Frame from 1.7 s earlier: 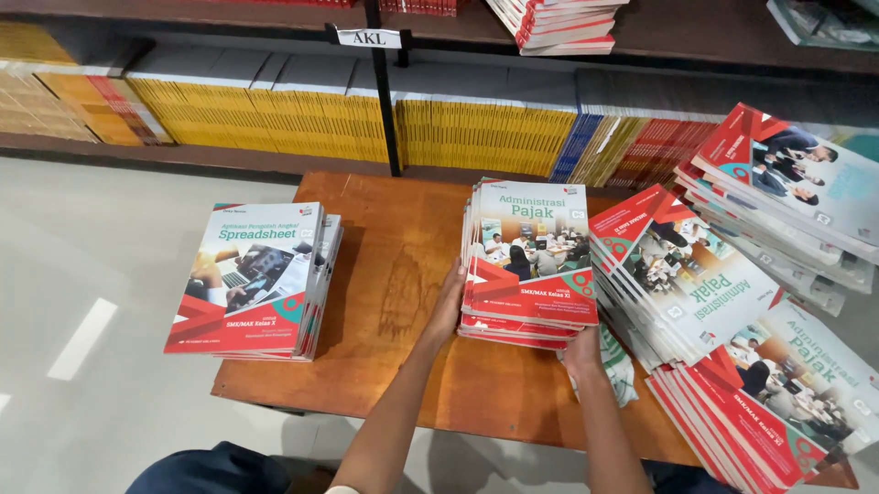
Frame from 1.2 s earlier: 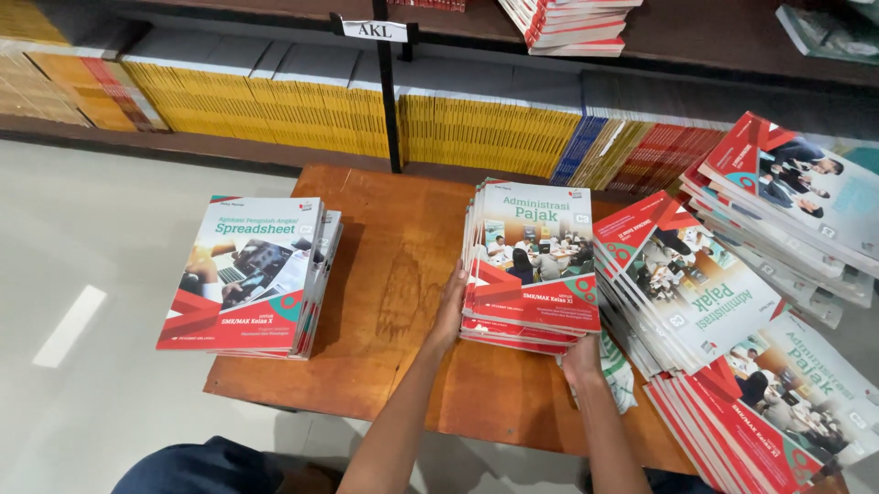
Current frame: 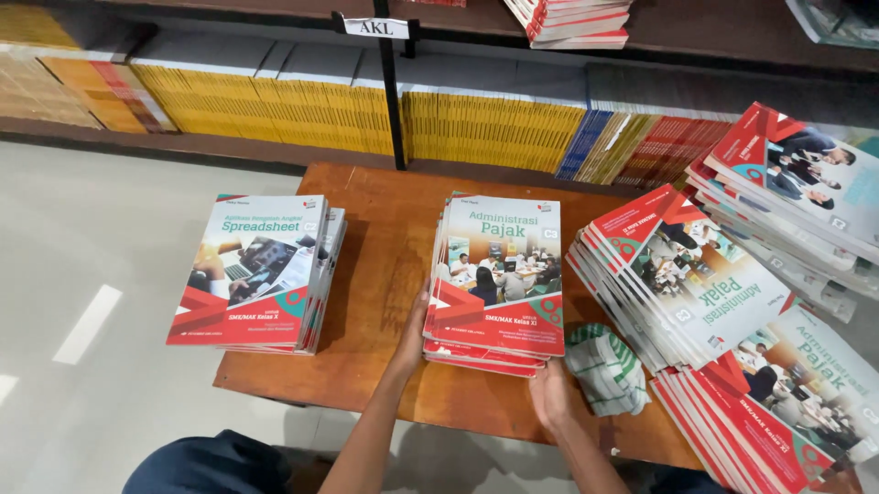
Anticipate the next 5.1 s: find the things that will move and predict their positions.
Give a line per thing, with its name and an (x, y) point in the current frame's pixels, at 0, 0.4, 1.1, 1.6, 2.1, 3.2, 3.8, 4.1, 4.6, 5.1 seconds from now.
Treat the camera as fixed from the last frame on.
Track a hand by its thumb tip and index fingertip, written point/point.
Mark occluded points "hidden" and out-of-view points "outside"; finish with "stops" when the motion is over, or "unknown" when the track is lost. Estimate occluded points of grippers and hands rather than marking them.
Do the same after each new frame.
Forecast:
Administrasi Pajak textbook: (499, 272) (479, 308) (482, 343) stops
stack of Administrasi Pajak textbooks: (494, 287) (476, 320) (477, 353) stops
white and green checked cloth: (607, 369) (607, 369) (607, 369) (594, 365) (564, 359) (507, 271) (455, 412) (497, 336) (463, 276) (444, 395)
left hand: (424, 295)/(428, 279) (398, 332)/(406, 310) (390, 367)/(400, 341) (371, 368)/(384, 338) (415, 383)/(408, 342) (420, 383)/(412, 341) (401, 375)/(412, 341) (419, 389)/(412, 343) (394, 375)/(411, 342) (376, 376)/(407, 337)
right hand: (549, 346)/(531, 337) (535, 387)/(510, 376) (542, 427)/(523, 417) (582, 388)/(607, 354) (561, 385)/(597, 337) (477, 267)/(503, 237) (420, 431)/(436, 376) (474, 330)/(505, 309) (432, 272)/(445, 243) (406, 413)/(418, 366)

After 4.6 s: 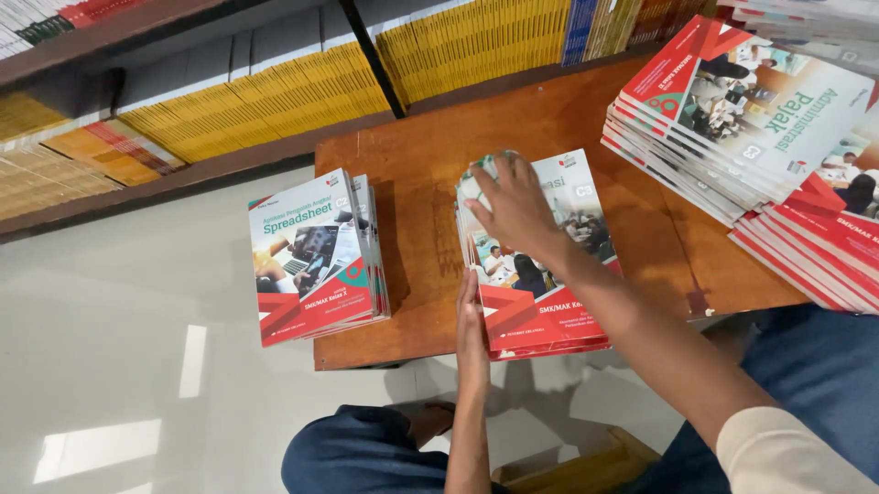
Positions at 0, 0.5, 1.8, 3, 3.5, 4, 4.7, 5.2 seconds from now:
white and green checked cloth: (501, 192) (521, 307) (538, 172) (525, 173) (510, 280) (598, 243) (492, 193) (581, 204)
left hand: (469, 304)/(473, 271) (453, 308)/(468, 268) (498, 307)/(474, 271) (497, 305)/(476, 270) (433, 318)/(468, 279) (509, 306)/(475, 268) stops
right hand: (470, 201)/(472, 168) (491, 334)/(487, 289) (505, 180)/(513, 140) (494, 188)/(499, 150) (473, 308)/(466, 259) (560, 252)/(569, 210) (460, 210)/(466, 171) (540, 216)/(549, 174)

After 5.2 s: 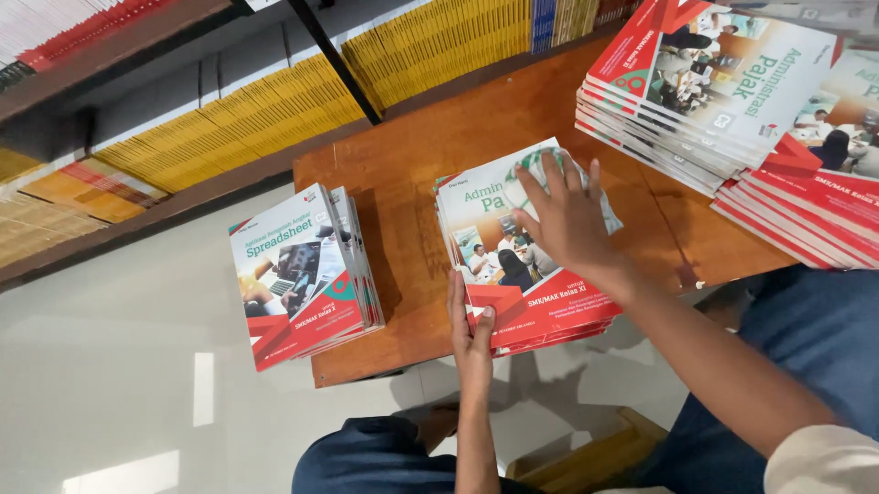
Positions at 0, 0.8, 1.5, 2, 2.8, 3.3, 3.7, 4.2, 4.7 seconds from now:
white and green checked cloth: (558, 193) (533, 179) (502, 304) (582, 258) (465, 186) (550, 161) (565, 275) (470, 232) (534, 166)
left hand: (490, 307)/(456, 272) (491, 308)/(459, 271) (425, 327)/(451, 278) (494, 310)/(461, 273) (497, 312)/(462, 274) (493, 311)/(460, 274) (454, 308)/(457, 273) (498, 311)/(461, 277) (489, 311)/(461, 276)
right hand: (518, 211)/(520, 168) (493, 195)/(495, 153) (466, 342)/(461, 293) (536, 276)/(546, 225) (431, 209)/(437, 164) (512, 177)/(522, 133) (525, 298)/(526, 250) (436, 257)/(433, 212) (493, 183)/(500, 140)

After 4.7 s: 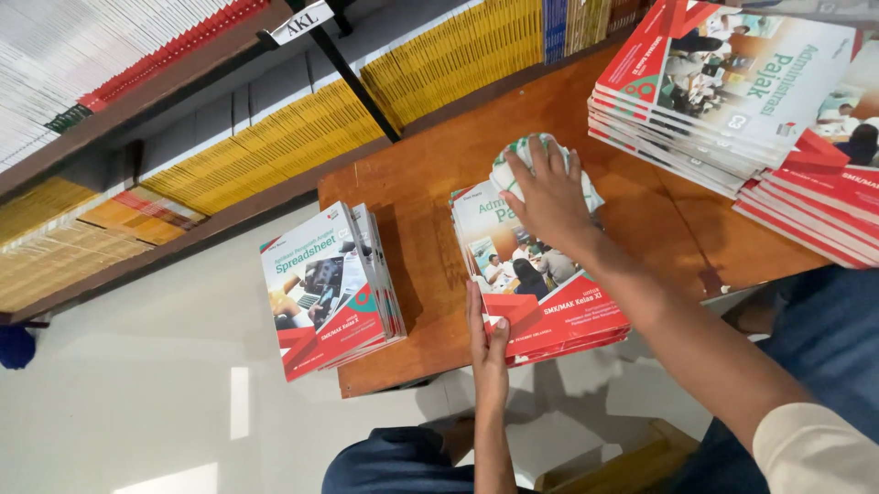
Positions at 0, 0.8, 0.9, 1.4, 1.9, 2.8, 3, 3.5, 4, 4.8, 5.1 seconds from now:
Administrasi Pajak textbook: (541, 252) (541, 252) (543, 249) (470, 241) (512, 280) (510, 276) stops
white and green checked cloth: (543, 176) (598, 212) (604, 208) (640, 184) (511, 292) (438, 286) (458, 327) (568, 226) (494, 220) (559, 226) (527, 263)
left hand: (501, 318)/(474, 285) (594, 346)/(549, 279) (577, 348)/(552, 282) (478, 329)/(482, 336) (459, 331)/(446, 313) (420, 364)/(424, 315) (412, 378)/(447, 316) (473, 327)/(435, 314) (468, 327)/(429, 318) stops
right hand: (503, 193)/(508, 152) (563, 223)/(569, 183) (575, 215)/(588, 174) (632, 173)/(651, 123) (482, 325)/(474, 283) (412, 315)/(400, 279) (434, 361)/(419, 325) (536, 241)/(536, 210) (465, 243)/(459, 210) (528, 248)/(528, 213) (495, 288)/(487, 252)

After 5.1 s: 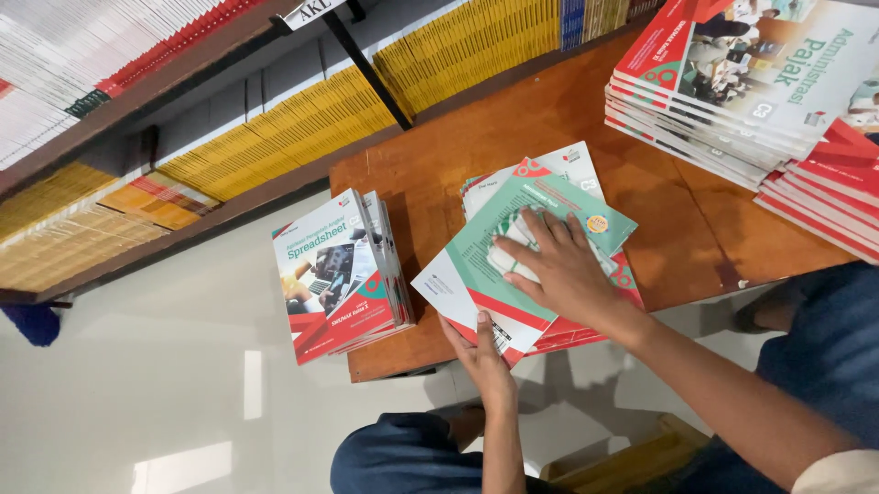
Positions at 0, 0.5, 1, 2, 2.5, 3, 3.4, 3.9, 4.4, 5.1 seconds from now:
Administrasi Pajak textbook: (522, 258) (521, 259) (520, 257) (526, 250) (508, 247) (515, 251) (530, 257) (529, 260) (528, 258) (348, 289)
white and green checked cloth: (540, 251) (496, 233) (472, 320) (507, 305) (611, 167) (544, 238) (475, 277) (548, 193) (517, 299) (551, 222)
left hand: (479, 316)/(440, 308) (467, 319)/(439, 311) (422, 361)/(457, 307) (491, 342)/(485, 347) (457, 317)/(456, 296) (442, 316)/(444, 312) (440, 310)/(469, 313) (467, 305)/(476, 315) (467, 311)/(473, 302) (306, 356)/(313, 349)
right hand: (507, 276)/(498, 240) (472, 257)/(462, 222) (452, 352)/(434, 326) (485, 337)/(491, 289) (594, 176)/(611, 132) (523, 259)/(523, 211) (450, 307)/(439, 275) (512, 213)/(513, 176) (493, 333)/(477, 293) (523, 237)/(524, 202)

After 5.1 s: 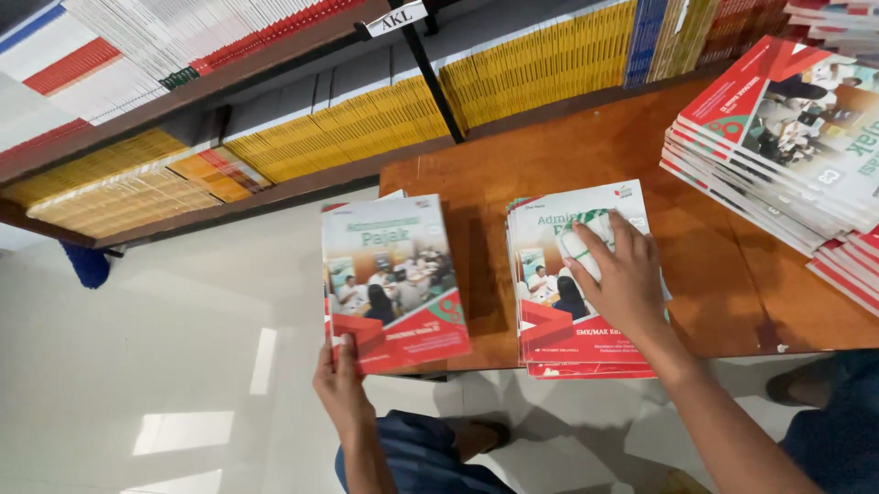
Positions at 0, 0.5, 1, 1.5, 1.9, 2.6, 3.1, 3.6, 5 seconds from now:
Administrasi Pajak textbook: (393, 281) (357, 267) stops
white and green checked cloth: (602, 250) (600, 250) (551, 215) (588, 318) (630, 208) (598, 195) (565, 289) (633, 215) (633, 287)
left hand: (344, 337)/(351, 332) (318, 311)/(306, 306) (444, 339)/(424, 310) (528, 325)/(506, 288) (537, 324)/(515, 287) (537, 325)/(516, 287) (535, 326)/(514, 287) (535, 327)/(515, 287) (535, 334)/(513, 289)
right hand: (571, 260)/(578, 226) (567, 260)/(573, 226) (519, 228)/(523, 196) (556, 337)/(554, 298) (587, 216)/(597, 182) (561, 207)/(569, 173) (540, 312)/(537, 273) (590, 222)/(602, 187) (599, 304)/(606, 261)

